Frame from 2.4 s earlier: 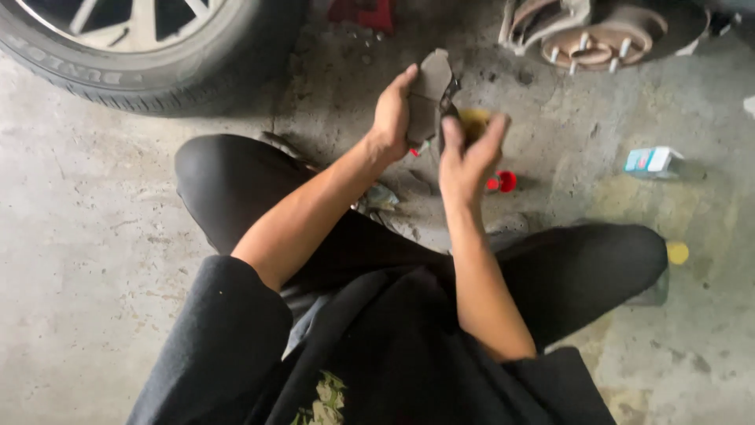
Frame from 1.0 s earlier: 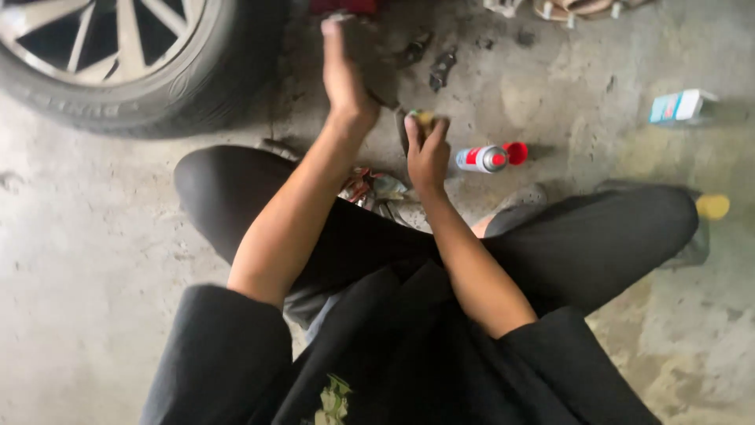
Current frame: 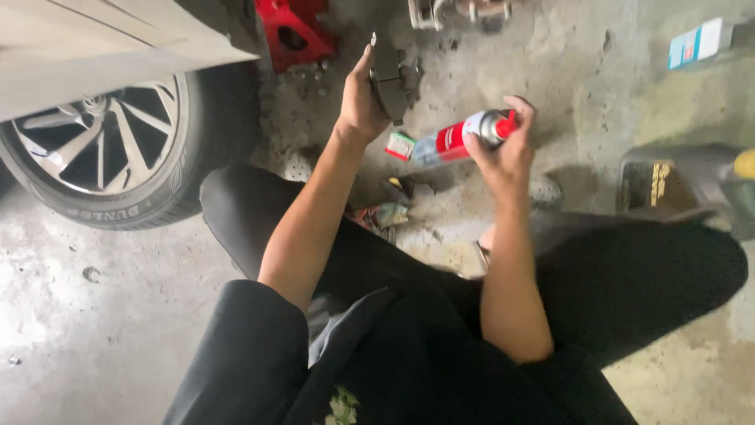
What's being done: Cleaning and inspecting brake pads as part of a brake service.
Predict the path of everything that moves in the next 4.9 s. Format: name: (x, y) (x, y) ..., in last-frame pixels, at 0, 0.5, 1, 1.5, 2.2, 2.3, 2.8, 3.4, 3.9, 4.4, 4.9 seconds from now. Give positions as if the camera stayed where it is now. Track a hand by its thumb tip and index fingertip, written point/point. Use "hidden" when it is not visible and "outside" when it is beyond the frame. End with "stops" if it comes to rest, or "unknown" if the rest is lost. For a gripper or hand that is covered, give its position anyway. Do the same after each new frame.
pair of dark brake pads: (389, 85) (348, 75) (402, 111) (420, 167) (468, 98) stops
red and white spray can: (464, 137) (417, 180) (467, 189) (468, 192) (462, 194) (458, 200) (449, 187) (431, 175) (415, 169) (508, 178) (506, 175)
thin metal brake pad shim: (387, 63) (387, 63) (387, 63) (387, 63) (387, 63) (387, 63) hidden hidden hidden (382, 80) (402, 90)
dirty red and white rag: (380, 218) (380, 218) (380, 218) (380, 218) (380, 218) (380, 218) (378, 223) (371, 202) (367, 200) (391, 193) (391, 193)
left hand: (370, 46)/(396, 58) (330, 43)/(363, 38) (409, 95)/(410, 104) (413, 194)/(420, 178) (433, 102)/(431, 82) (417, 101)/(417, 86) (365, 238)/(362, 227) (360, 190)/(357, 185) (369, 180)/(356, 187) (377, 101)/(361, 83) (404, 101)/(399, 99)
right hand: (466, 133)/(508, 99) (446, 127)/(430, 123) (464, 137)/(467, 150) (485, 140)/(481, 155) (477, 143)/(474, 156) (471, 147)/(470, 158) (449, 132)/(452, 148) (422, 122)/(426, 136) (404, 119)/(409, 128) (516, 151)/(523, 151) (525, 139)/(530, 138)

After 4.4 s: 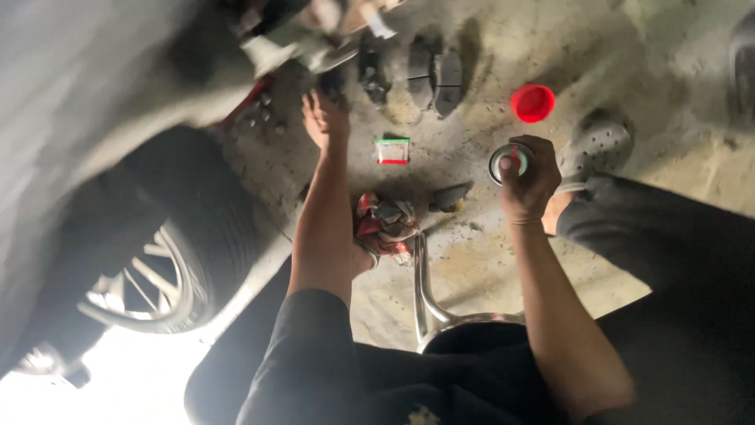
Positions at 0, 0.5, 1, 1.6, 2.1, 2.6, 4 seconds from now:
red and white spray can: (511, 165) (509, 161) (517, 214) stops
thin metal brake pad shim: (330, 80) (344, 116) (378, 143) (382, 179) (316, 338) hidden hidden
dirty red and white rag: (387, 224) (387, 224) (387, 224) (377, 207) (233, 398) (322, 369) (284, 348)
left hand: (339, 100)/(313, 90) (357, 118)/(351, 115) (372, 152)/(359, 145) (355, 179)/(352, 186) (234, 325)/(255, 309) (339, 262)/(355, 268) (321, 276)/(327, 251)
right hand: (501, 159)/(513, 144) (510, 130)/(517, 127) (391, 155)/(391, 150) (398, 182)/(398, 177) (357, 319)/(353, 311) (351, 334)/(349, 328) (374, 277)/(354, 257)

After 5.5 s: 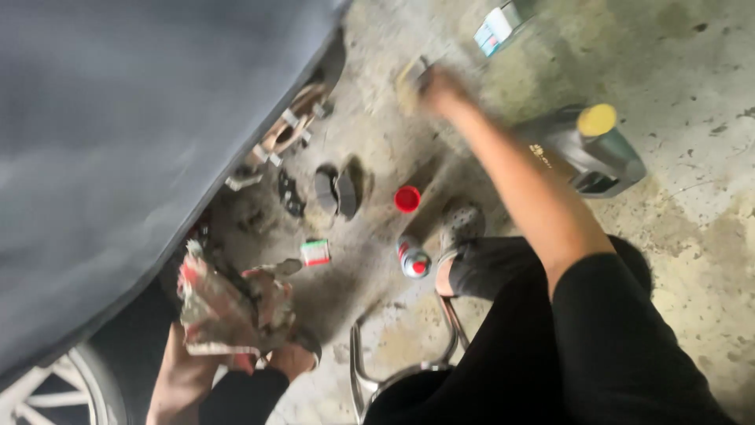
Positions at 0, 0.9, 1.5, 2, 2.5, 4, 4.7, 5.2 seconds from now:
thin metal brake pad shim: (278, 269) (287, 264) (295, 260) hidden hidden (308, 342) (322, 298) (329, 276)
dirty red and white rag: (234, 307) (265, 280) (293, 293) (284, 293) (315, 252) (299, 361) (299, 339) (333, 286)
left hand: (220, 359)/(216, 342) (248, 327)/(247, 318) (293, 297)/(293, 276) (281, 299)/(298, 306) (314, 269)/(325, 270) (198, 334)/(259, 350) (260, 294)/(275, 299) (285, 282)/(292, 273)
right hand: (410, 106)/(417, 89) (475, 30)/(481, 33) (337, 254)/(317, 252) (309, 269)/(310, 265) (357, 267)/(346, 255) (343, 350)/(330, 324) (319, 348)/(309, 325) (392, 232)/(361, 228)

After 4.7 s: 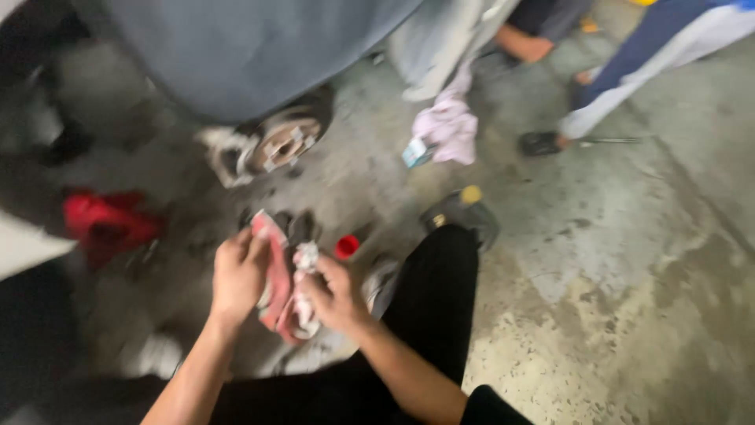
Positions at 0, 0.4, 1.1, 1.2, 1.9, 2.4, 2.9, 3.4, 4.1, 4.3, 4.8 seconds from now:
thin metal brake pad shim: (315, 240) (320, 233) (314, 225) (313, 224) (323, 224) (325, 227) (328, 232) (305, 258) (311, 253) (295, 263) (347, 229)
dirty red and white rag: (285, 277) (320, 242) (305, 251) (306, 246) (319, 241) (295, 250) (244, 237) (246, 239) (294, 239) (234, 219) (237, 219)
left hand: (265, 236)/(271, 249) (289, 229)/(295, 224) (297, 231)/(299, 230) (291, 228)/(294, 224) (287, 230)/(292, 225) (282, 227)/(287, 229) (220, 219)/(237, 203) (209, 198)/(233, 203) (282, 230)/(295, 228) (212, 196)/(224, 177) (206, 208)/(232, 197)
right hand: (303, 278)/(300, 260) (369, 205)/(347, 206) (333, 215)/(326, 228) (348, 209)/(332, 218) (360, 206)/(343, 214) (315, 252)/(319, 255) (332, 249)/(326, 254) (315, 276)/(322, 282) (308, 268)/(309, 276) (315, 278)/(321, 284) (368, 226)/(341, 233)

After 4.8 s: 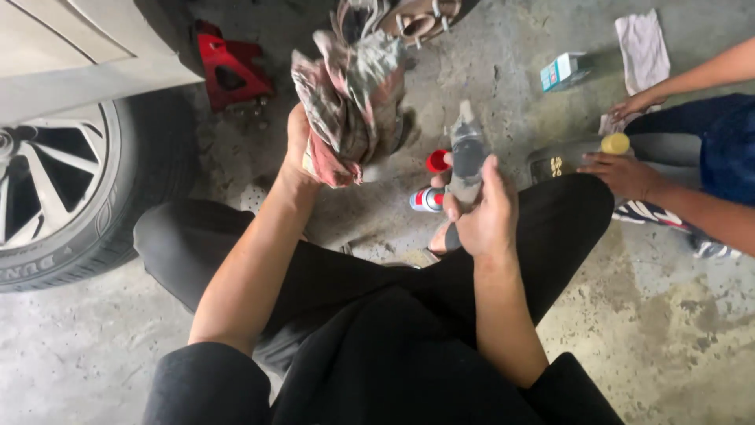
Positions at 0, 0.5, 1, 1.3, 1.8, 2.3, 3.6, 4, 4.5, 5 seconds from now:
thin metal brake pad shim: (467, 153) (462, 154) (431, 142) (439, 148) (405, 128) (415, 130) (412, 136) (426, 140) (407, 128) (410, 131)
dirty red and white rag: (349, 106) (413, 181) (403, 173) (411, 175) (422, 165) (425, 166) (426, 166) (428, 164) (414, 174) (407, 158)
left hand: (322, 85)/(350, 79) (413, 157)/(432, 165) (407, 154)/(418, 161) (408, 153)/(418, 158) (411, 156)/(425, 161) (410, 151)/(417, 157) (412, 158)/(411, 165) (411, 148)/(414, 147) (397, 141)/(407, 136) (403, 148)/(396, 152)
right hand: (493, 158)/(457, 156) (458, 165)/(458, 151) (484, 185)/(495, 146) (437, 170)/(423, 155) (446, 164)/(467, 140) (509, 162)/(477, 132) (448, 142)/(443, 146) (489, 149)/(473, 144) (459, 175)/(442, 171) (427, 151)/(432, 127)

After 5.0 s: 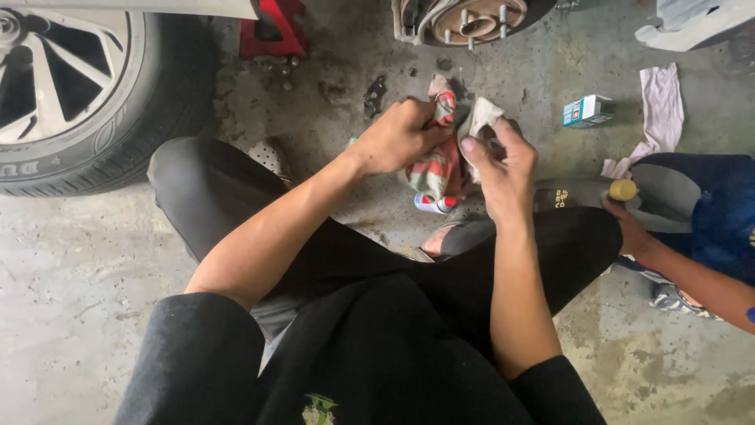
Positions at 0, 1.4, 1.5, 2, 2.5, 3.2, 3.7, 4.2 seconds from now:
thin metal brake pad shim: (460, 118) hidden hidden (472, 132) (465, 137) (449, 115) hidden hidden
dirty red and white rag: (448, 144) (460, 138) (457, 142) (458, 148) (451, 149) (458, 144) (448, 118) (433, 139)
left hand: (449, 132)/(439, 136) (445, 138)/(446, 139) (444, 146)/(445, 142) (444, 152)/(442, 151) (443, 152)/(439, 151) (430, 128)/(423, 128) (440, 149)/(434, 142) (434, 124)/(424, 134)
right hand: (470, 142)/(480, 120) (492, 139)/(497, 109) (479, 138)/(478, 125) (495, 122)/(482, 110) (490, 122)/(483, 120) (500, 138)/(494, 127) (476, 123)/(474, 118) (493, 167)/(498, 155)

